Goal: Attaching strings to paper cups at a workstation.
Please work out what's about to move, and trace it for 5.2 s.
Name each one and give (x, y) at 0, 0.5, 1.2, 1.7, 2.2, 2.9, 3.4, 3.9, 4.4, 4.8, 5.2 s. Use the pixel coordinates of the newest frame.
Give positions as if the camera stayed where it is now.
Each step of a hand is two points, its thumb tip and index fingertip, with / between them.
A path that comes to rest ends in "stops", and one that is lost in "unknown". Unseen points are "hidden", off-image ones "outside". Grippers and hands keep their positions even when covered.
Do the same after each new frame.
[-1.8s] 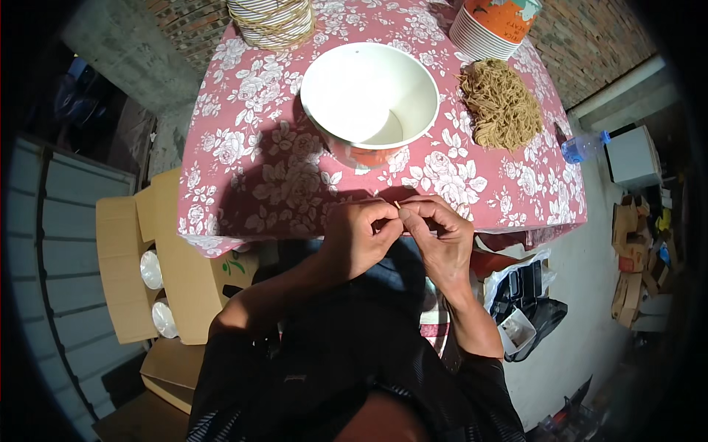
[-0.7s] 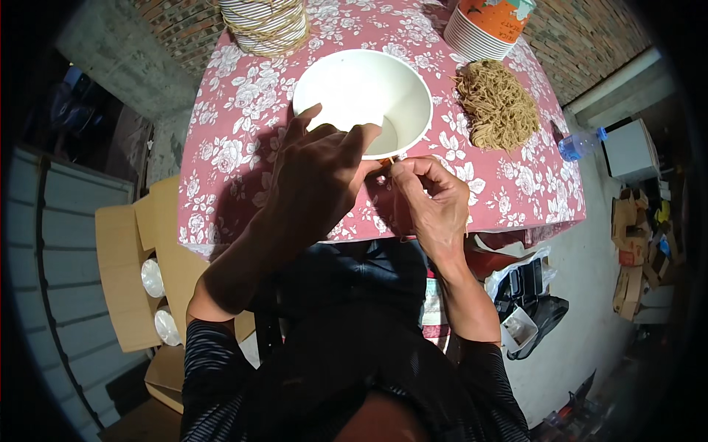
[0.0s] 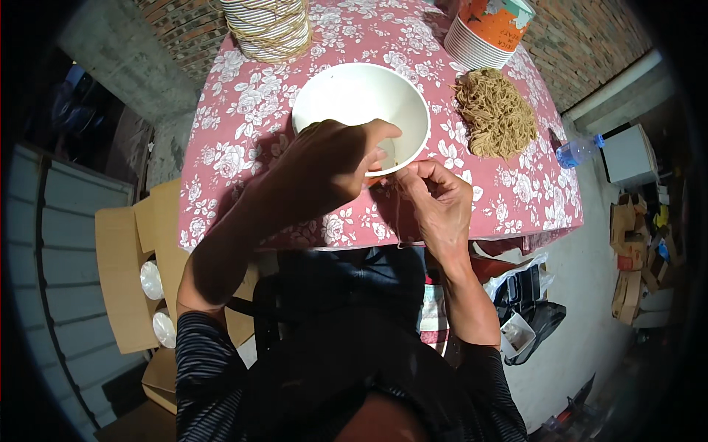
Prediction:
orange paper bucket cup with white inside: (362, 116) (359, 111) (356, 113) (348, 107) (373, 117) (372, 116) (372, 118) (372, 117) (359, 117) stops
piece of tan twine: (398, 212) (397, 209) (396, 210) (406, 179) (433, 178) (431, 176) (435, 176) (437, 172) (435, 186) (436, 179) (445, 183)
left hand: (374, 165)/(384, 141) (385, 160)/(391, 157) (393, 157)/(389, 155) (406, 123)/(408, 134) (434, 165)/(420, 175) (432, 161)/(415, 171) (432, 163)/(414, 175) (431, 164)/(413, 173) (432, 179)/(435, 160) (433, 195)/(439, 169) (434, 180)/(434, 167)
right hand: (401, 170)/(397, 173) (402, 169)/(398, 174) (403, 169)/(399, 173) (402, 187)/(393, 195) (457, 158)/(453, 157) (431, 190)/(437, 174) (435, 181)/(449, 158) (435, 179)/(444, 169) (437, 204)/(437, 202) (446, 190)/(440, 190) (439, 189)/(437, 174)

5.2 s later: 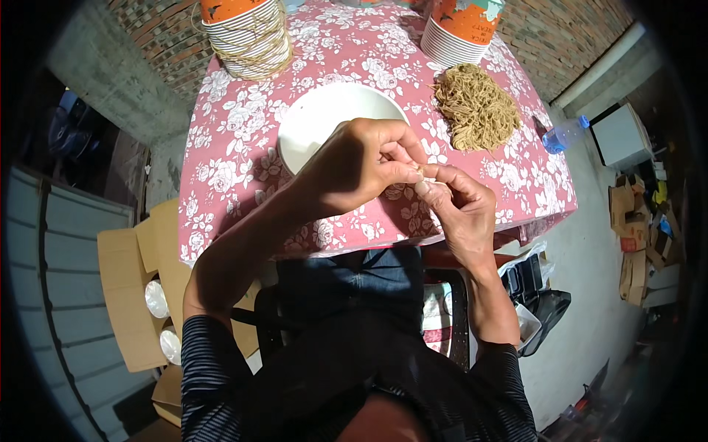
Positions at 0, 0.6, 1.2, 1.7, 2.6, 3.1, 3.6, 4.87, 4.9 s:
piece of tan twine: (425, 178) (430, 185) (426, 180) (421, 179) (419, 177) (419, 175) (418, 182) (456, 186) (457, 186)
left hand: (413, 175)/(413, 163) (411, 169)/(409, 161) (411, 171)/(406, 165) (400, 172)/(408, 166) (410, 169)/(402, 168) (408, 173)/(401, 172) (405, 159)/(406, 154) (424, 202)/(433, 180) (423, 202)/(431, 184)
right hand: (420, 185)/(418, 171) (419, 183)/(422, 178) (421, 182)/(425, 177) (424, 182)/(431, 178) (417, 188)/(429, 176) (413, 189)/(426, 176) (427, 187)/(434, 185) (470, 187)/(461, 194) (471, 186)/(462, 193)

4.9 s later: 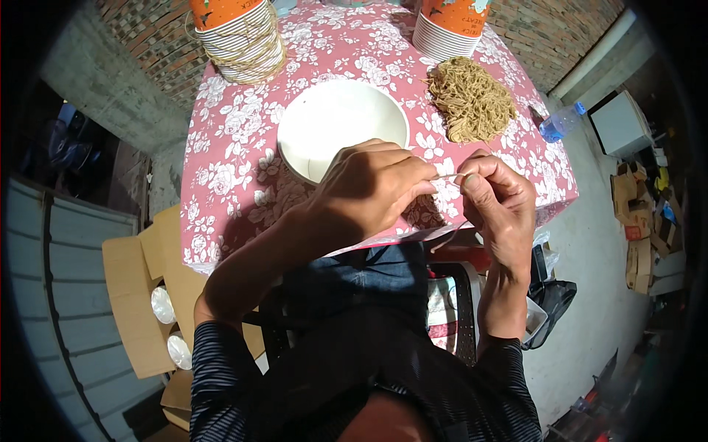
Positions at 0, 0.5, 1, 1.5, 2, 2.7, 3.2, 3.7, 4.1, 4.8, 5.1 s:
orange paper bucket cup with white inside: (343, 133) (352, 134) (374, 144) (354, 148) (337, 167) (326, 156) (330, 151) (349, 164) (344, 153) (334, 139) (333, 136)
piece of tan twine: (451, 176) (452, 179) (422, 181) (400, 157) (380, 159) (430, 196) (319, 150) (413, 190) (363, 215) (356, 204) (360, 206)
left hand: (419, 194)/(425, 176) (384, 189)/(393, 179) (320, 156)/(316, 160) (290, 148)/(312, 138) (286, 137)/(297, 127) (431, 170)/(442, 148) (430, 178)/(423, 170) (415, 210)/(420, 171) (391, 218)/(379, 207) (350, 175)/(346, 142) (349, 180)/(351, 144)
right hand: (466, 175)/(457, 183) (528, 183)/(511, 188) (489, 190)/(487, 190) (509, 153)/(499, 145) (501, 154)/(500, 125) (458, 185)/(466, 152) (447, 189)/(444, 173) (451, 181)/(447, 175) (423, 199)/(419, 196) (389, 178)/(386, 177) (389, 177)/(388, 173)

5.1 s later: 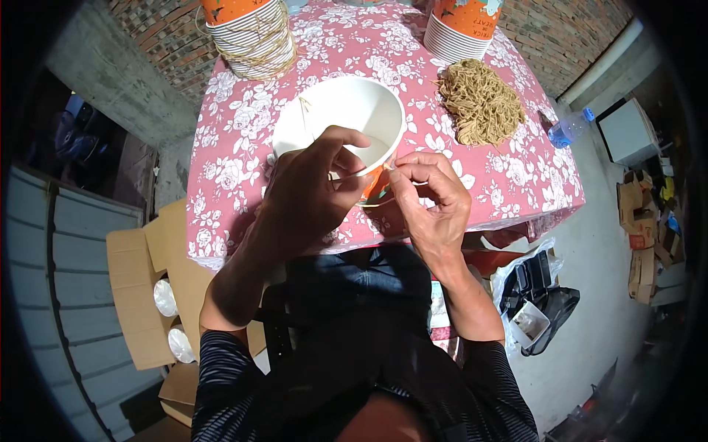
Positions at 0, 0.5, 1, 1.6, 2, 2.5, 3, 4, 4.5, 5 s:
orange paper bucket cup with white inside: (343, 135) (344, 135) (348, 136) (350, 136) (345, 136) (337, 139) (347, 148) (398, 314) (363, 345) (343, 367)
piece of tan twine: (367, 206) (369, 207) (373, 210) (374, 219) (366, 225) (369, 201) (394, 207) (406, 291) (366, 327) (380, 361)
left hand: (357, 179)/(360, 143) (366, 181)/(368, 151) (372, 188)/(375, 156) (386, 177)/(385, 169) (383, 179)/(378, 172) (371, 160)/(370, 154) (398, 181)/(401, 146) (385, 304)/(391, 307) (374, 301)/(375, 296) (362, 335)/(367, 328)
right hand: (397, 177)/(396, 173) (397, 177)/(395, 174) (394, 181)/(395, 176) (394, 185)/(395, 185) (394, 188)/(391, 195) (395, 188)/(398, 161) (400, 178)/(393, 170) (418, 263)/(407, 262) (398, 306)/(388, 295) (382, 357)/(381, 354)

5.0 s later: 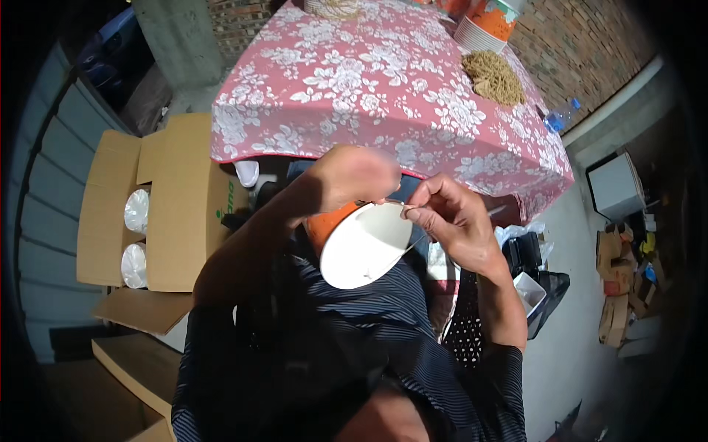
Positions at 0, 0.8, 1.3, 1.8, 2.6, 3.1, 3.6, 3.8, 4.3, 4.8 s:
orange paper bucket cup with white inside: (356, 238) (364, 238) (368, 234) (382, 238) (378, 235) (377, 240) (385, 239) (385, 237) (375, 239) (381, 241)
piece of tan twine: (405, 230) (394, 198) (397, 204) (407, 223) (405, 206) (402, 204) (409, 197) (411, 193) (405, 208) (406, 201)
left hand: (392, 186)/(394, 190) (394, 192)/(394, 199) (392, 194)/(395, 186) (402, 205)/(405, 193) (401, 204)/(401, 192) (394, 202)/(395, 194) (393, 201)/(403, 192) (392, 200)/(400, 192) (397, 202)/(403, 206) (396, 199)/(400, 200)
right hand: (413, 212)/(413, 207) (391, 224)/(394, 207) (393, 213)/(393, 215) (407, 221)/(404, 227) (408, 211)/(405, 206) (407, 209)/(406, 210) (408, 205)/(406, 208) (407, 204)/(405, 207) (410, 208)/(410, 204) (416, 206)/(413, 203)

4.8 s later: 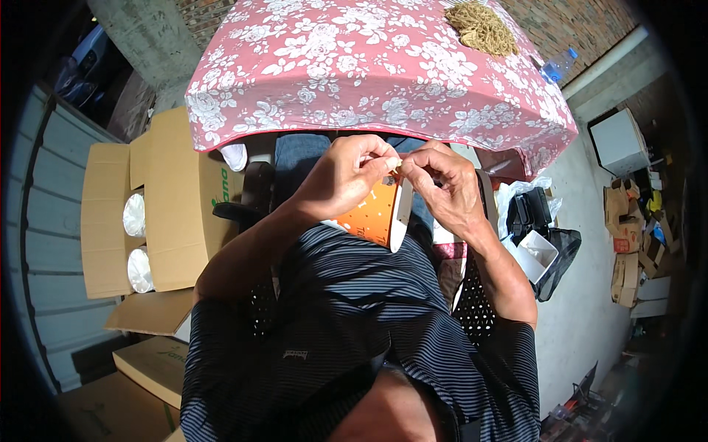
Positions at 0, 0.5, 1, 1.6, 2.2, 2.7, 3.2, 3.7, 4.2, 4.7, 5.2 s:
orange paper bucket cup with white inside: (374, 212) (376, 206) (392, 210) (405, 220) (406, 226) (408, 226) (439, 223) (418, 178) (379, 115) outside outside
piece of tan twine: (396, 166) (404, 162) (419, 167) (429, 180) (449, 194) (458, 210) (454, 171) (445, 154) (387, 119) hidden hidden
left hand: (385, 165)/(391, 165) (400, 157)/(401, 160) (414, 161)/(418, 164) (408, 170)/(414, 162) (395, 181)/(408, 166) (420, 185)/(423, 174) (392, 188)/(394, 171) (390, 221)/(405, 208) (362, 130)/(369, 107) outside outside
right hand: (408, 171)/(405, 167) (417, 166)/(412, 171) (431, 169)/(427, 173) (436, 173)/(435, 176) (443, 173)/(437, 186) (450, 168)/(442, 185) (467, 147)/(459, 163) (468, 119)/(459, 123) (435, 135)/(432, 116) outside outside

